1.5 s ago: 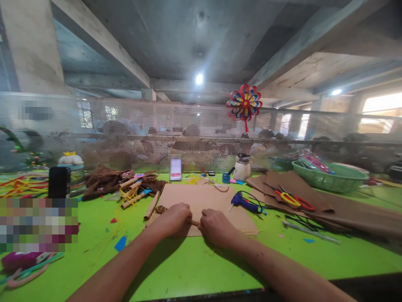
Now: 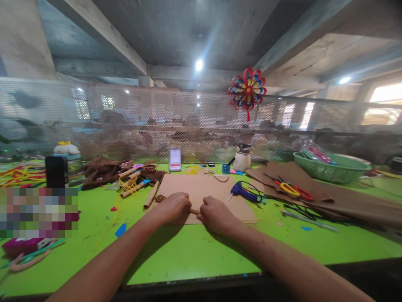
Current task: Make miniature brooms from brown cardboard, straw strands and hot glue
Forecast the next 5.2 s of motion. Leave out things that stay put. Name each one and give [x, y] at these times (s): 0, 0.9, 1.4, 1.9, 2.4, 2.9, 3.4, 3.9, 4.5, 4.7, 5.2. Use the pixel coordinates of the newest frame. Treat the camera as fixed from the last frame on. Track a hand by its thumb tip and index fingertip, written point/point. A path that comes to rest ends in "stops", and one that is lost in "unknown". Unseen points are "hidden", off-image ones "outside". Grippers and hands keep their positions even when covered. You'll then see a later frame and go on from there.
miniature broom with cardboard handle: [187, 210] [187, 208] [187, 209] [187, 209] [187, 209] [189, 206] [197, 182] [191, 183] [192, 189] [194, 189] [198, 189]
left hand: [187, 208]/[187, 214] [188, 207]/[187, 214] [188, 209]/[187, 215] [188, 208]/[187, 214] [189, 209]/[188, 213] [190, 206]/[191, 210] [187, 184]/[189, 183] [196, 190]/[200, 187] [198, 189]/[200, 193] [203, 190]/[203, 194] [202, 184]/[203, 186]
right hand: [199, 216]/[203, 214] [201, 215]/[203, 215] [200, 213]/[202, 215] [199, 213]/[202, 214] [198, 212]/[201, 213] [203, 211]/[204, 214] [205, 195]/[207, 203] [202, 199]/[198, 203] [198, 201]/[198, 212] [200, 197]/[198, 209] [202, 197]/[200, 210]

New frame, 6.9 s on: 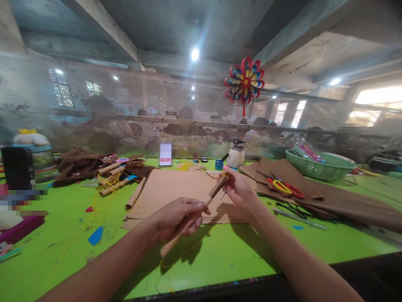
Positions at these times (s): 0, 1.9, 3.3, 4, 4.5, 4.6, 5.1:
miniature broom with cardboard handle: [198, 211] [173, 189] [166, 196] [188, 186] [186, 186] [184, 185] [180, 175]
left hand: [206, 206]/[209, 215] [177, 178]/[180, 176] [174, 182]/[174, 185] [190, 184]/[196, 190] [189, 182]/[195, 182] [187, 181]/[191, 181] [181, 176]/[181, 173]
right hand: [225, 170]/[226, 172] [186, 166]/[185, 168] [207, 187]/[207, 190] [195, 188]/[191, 192] [193, 187]/[193, 188] [195, 186]/[193, 186] [179, 207]/[186, 212]

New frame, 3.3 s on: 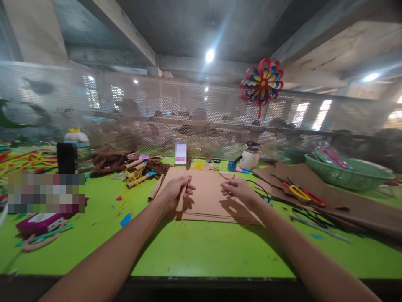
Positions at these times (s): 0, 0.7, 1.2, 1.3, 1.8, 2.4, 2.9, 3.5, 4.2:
miniature broom with cardboard handle: [183, 191] [206, 183] [204, 182] [202, 182] [198, 172] [201, 164] [197, 178] [191, 198] [179, 200]
left hand: [190, 179]/[191, 182] [207, 182]/[213, 187] [206, 179]/[212, 180] [205, 178]/[208, 179] [200, 173]/[200, 171] [187, 170]/[187, 168] [205, 192]/[215, 176] [199, 206]/[196, 206] [193, 202]/[191, 204]
right hand: [222, 186]/[221, 189] [212, 185]/[209, 188] [210, 184]/[210, 186] [212, 184]/[209, 183] [196, 202]/[202, 207] [210, 190]/[213, 196] [214, 196]/[217, 196] [222, 209]/[222, 207] [272, 214]/[266, 213]

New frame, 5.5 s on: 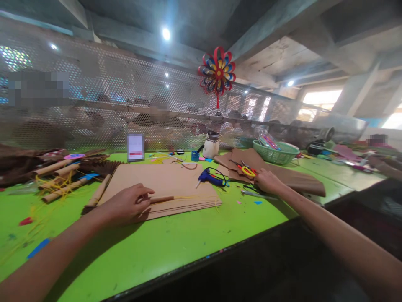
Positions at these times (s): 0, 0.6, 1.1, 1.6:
right hand: [256, 182]/[257, 184] [255, 179]/[253, 181] [259, 173]/[259, 176] [255, 177]/[254, 179]

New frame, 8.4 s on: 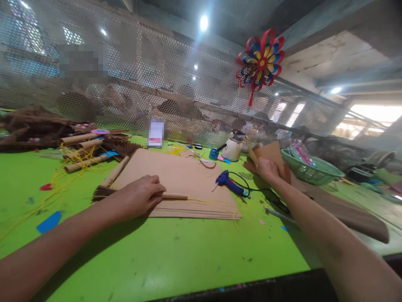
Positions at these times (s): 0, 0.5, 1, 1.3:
miniature broom with cardboard handle: [143, 195] [142, 195] [142, 197] [121, 204]
small tan cardboard piece: [254, 155] [256, 157] [254, 169] [182, 191]
dark brown paper sheet: [273, 157] [301, 190] stops
left hand: [165, 197]/[163, 200] [162, 198]/[167, 192] [165, 195]/[168, 182] [168, 202]/[173, 159]
right hand: [257, 164]/[259, 164] [269, 156]/[266, 156] [268, 170]/[267, 172] [207, 233]/[200, 242]

